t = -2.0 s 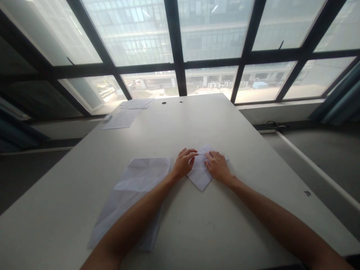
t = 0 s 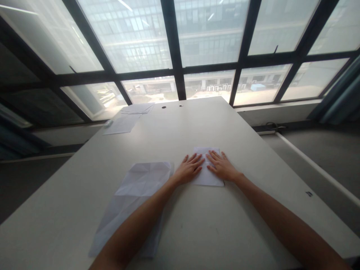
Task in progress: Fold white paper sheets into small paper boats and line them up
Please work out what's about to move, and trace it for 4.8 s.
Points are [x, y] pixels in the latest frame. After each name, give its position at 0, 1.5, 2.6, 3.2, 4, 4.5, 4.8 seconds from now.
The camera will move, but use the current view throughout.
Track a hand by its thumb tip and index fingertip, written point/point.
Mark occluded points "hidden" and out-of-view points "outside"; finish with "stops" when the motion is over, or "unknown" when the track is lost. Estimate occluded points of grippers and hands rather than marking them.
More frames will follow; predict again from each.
white paper being folded: [206, 167] [205, 167] [205, 168] [204, 165] [201, 164] [202, 163] [200, 161]
left hand: [202, 168]/[206, 159] [200, 165]/[200, 161] [202, 168]/[204, 157] [201, 169]/[202, 157] [201, 170]/[198, 155] stops
right hand: [208, 166]/[206, 155] [208, 165]/[206, 162] [212, 160]/[211, 148] [205, 169]/[205, 157] [205, 169]/[202, 158] [203, 172]/[203, 161] [204, 166]/[204, 164]

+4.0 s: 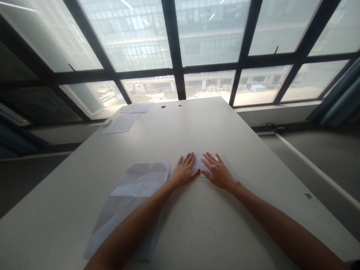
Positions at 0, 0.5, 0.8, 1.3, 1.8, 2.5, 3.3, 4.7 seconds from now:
left hand: [199, 170]/[196, 156] [197, 165]/[195, 155] [198, 167]/[197, 155] [190, 165]/[197, 162] [189, 166]/[196, 159] [201, 171]/[202, 158] [202, 176]/[203, 162] [201, 173]/[203, 163]
right hand: [203, 170]/[201, 159] [201, 173]/[202, 162] [202, 167]/[203, 165] [202, 173]/[201, 167] [204, 175]/[201, 167] [203, 171]/[201, 159] [208, 165]/[205, 161] [207, 164]/[205, 158]

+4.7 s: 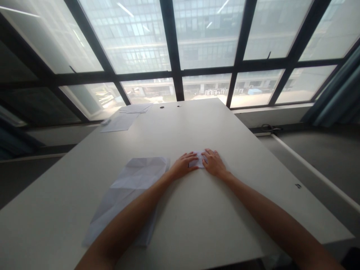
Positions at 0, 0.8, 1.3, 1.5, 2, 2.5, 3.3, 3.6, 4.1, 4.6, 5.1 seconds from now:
white paper being folded: [199, 160] [199, 160] [200, 161] [200, 159] [200, 158] [200, 159] [202, 162] [205, 166] [206, 167] stops
left hand: [197, 167]/[200, 158] [197, 168]/[200, 159] [198, 167]/[200, 159] [198, 166]/[200, 159] [197, 163]/[200, 159] [197, 161]/[198, 155] [198, 162]/[200, 153] [202, 169]/[206, 158] [203, 170]/[207, 160] [201, 167]/[206, 160] [198, 164]/[201, 162]
right hand: [203, 159]/[201, 153] [203, 161]/[201, 154] [204, 160]/[202, 154] [204, 160]/[202, 154] [200, 165]/[201, 160] [204, 159]/[202, 160] [211, 155]/[210, 151] [212, 154]/[214, 146] [212, 157]/[214, 147] [214, 159]/[214, 150] [214, 157]/[214, 150]

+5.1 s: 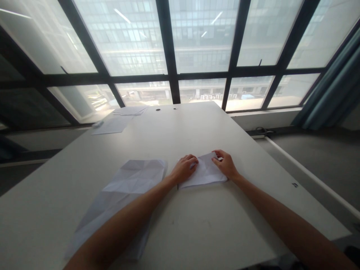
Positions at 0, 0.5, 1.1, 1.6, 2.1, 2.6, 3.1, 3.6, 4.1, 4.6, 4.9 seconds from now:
left hand: [196, 166]/[199, 164] [199, 166]/[202, 158] [202, 172]/[206, 159] [202, 172]/[205, 159] [203, 173]/[204, 159] [202, 169]/[200, 156] [202, 169]/[203, 158] unknown
right hand: [213, 158]/[212, 152] [205, 168]/[205, 171] [203, 170]/[200, 158] [204, 169]/[201, 157] [205, 170]/[201, 158] [209, 162]/[204, 162] [212, 159]/[210, 158] [213, 156]/[208, 153] [213, 157]/[210, 158] [208, 158]/[205, 159] [208, 159]/[207, 162]

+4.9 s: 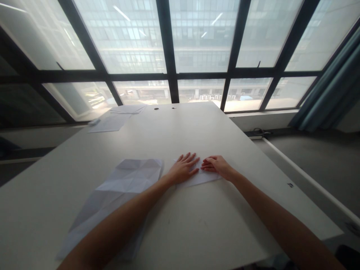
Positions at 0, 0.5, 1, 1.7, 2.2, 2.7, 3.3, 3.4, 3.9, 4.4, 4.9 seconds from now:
left hand: [198, 169]/[200, 159] [198, 170]/[199, 157] [190, 160]/[187, 151] [200, 170]/[204, 163] [198, 167]/[201, 165] [197, 169]/[199, 158] [197, 168]/[199, 158] [196, 168]/[199, 158] [193, 163]/[189, 152] [190, 161]/[186, 152] [196, 168]/[201, 164]
right hand: [205, 159]/[204, 162] [207, 161]/[203, 159] [204, 167]/[201, 165] [204, 166]/[200, 165] [200, 170]/[201, 171] [198, 170]/[199, 158] [202, 163]/[205, 152] [200, 166]/[200, 154] [199, 168]/[198, 158] [200, 169]/[198, 158] [211, 168]/[204, 158]

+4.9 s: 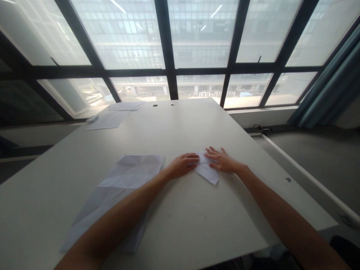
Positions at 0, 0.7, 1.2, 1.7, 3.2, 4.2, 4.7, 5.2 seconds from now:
white paper being folded: [205, 166] [203, 158] [204, 160] [203, 159] [202, 157] [202, 151] [204, 152] [202, 154]
left hand: [196, 164]/[201, 160] [198, 165]/[201, 161] [193, 162]/[203, 161] [199, 166]/[204, 162] [190, 156]/[191, 153] [188, 154]/[189, 152] [201, 168]/[203, 156] [200, 165]/[200, 154]
right hand: [210, 164]/[204, 154] [209, 163]/[208, 163] [212, 158]/[209, 158] [206, 159]/[207, 161] [211, 158]/[214, 156] [217, 153]/[216, 151] [215, 153]/[211, 151] [201, 163]/[204, 152]

